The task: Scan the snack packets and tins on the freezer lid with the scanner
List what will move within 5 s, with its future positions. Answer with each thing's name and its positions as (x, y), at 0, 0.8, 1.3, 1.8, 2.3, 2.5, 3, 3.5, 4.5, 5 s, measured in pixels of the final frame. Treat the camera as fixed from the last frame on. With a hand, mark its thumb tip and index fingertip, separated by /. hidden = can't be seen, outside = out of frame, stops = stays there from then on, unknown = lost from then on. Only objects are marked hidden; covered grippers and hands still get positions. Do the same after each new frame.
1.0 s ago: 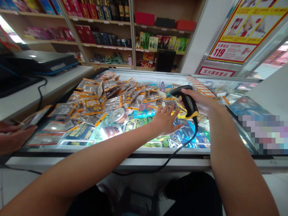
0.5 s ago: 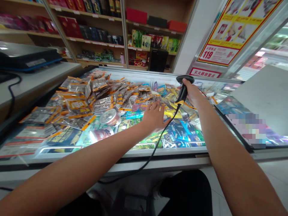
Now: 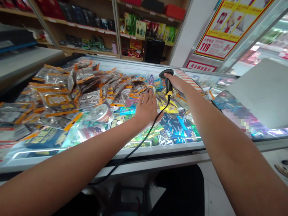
black and yellow barcode scanner: (168, 83) (193, 110) (196, 109) (194, 103) (193, 108) (198, 108) (205, 115) (203, 115) (200, 101) (186, 93)
clear snack packet with orange edges: hidden (169, 104) (169, 103) (159, 98) (158, 96) (158, 96) (158, 96) (158, 96) (147, 88) hidden
left hand: (164, 112)/(155, 95) (170, 119)/(167, 111) (169, 120)/(168, 113) (169, 115)/(163, 105) (171, 123)/(174, 113) (172, 124)/(174, 114) (172, 122)/(172, 109) (172, 122)/(172, 109) (161, 111)/(149, 99) (160, 108)/(158, 101)
right hand: (163, 74)/(163, 81) (190, 96)/(186, 108) (189, 92)/(186, 106) (193, 91)/(189, 97) (194, 96)/(186, 104) (197, 95)/(190, 107) (198, 101)/(193, 115) (197, 102)/(192, 115) (204, 89)/(196, 96) (184, 84)/(182, 91)

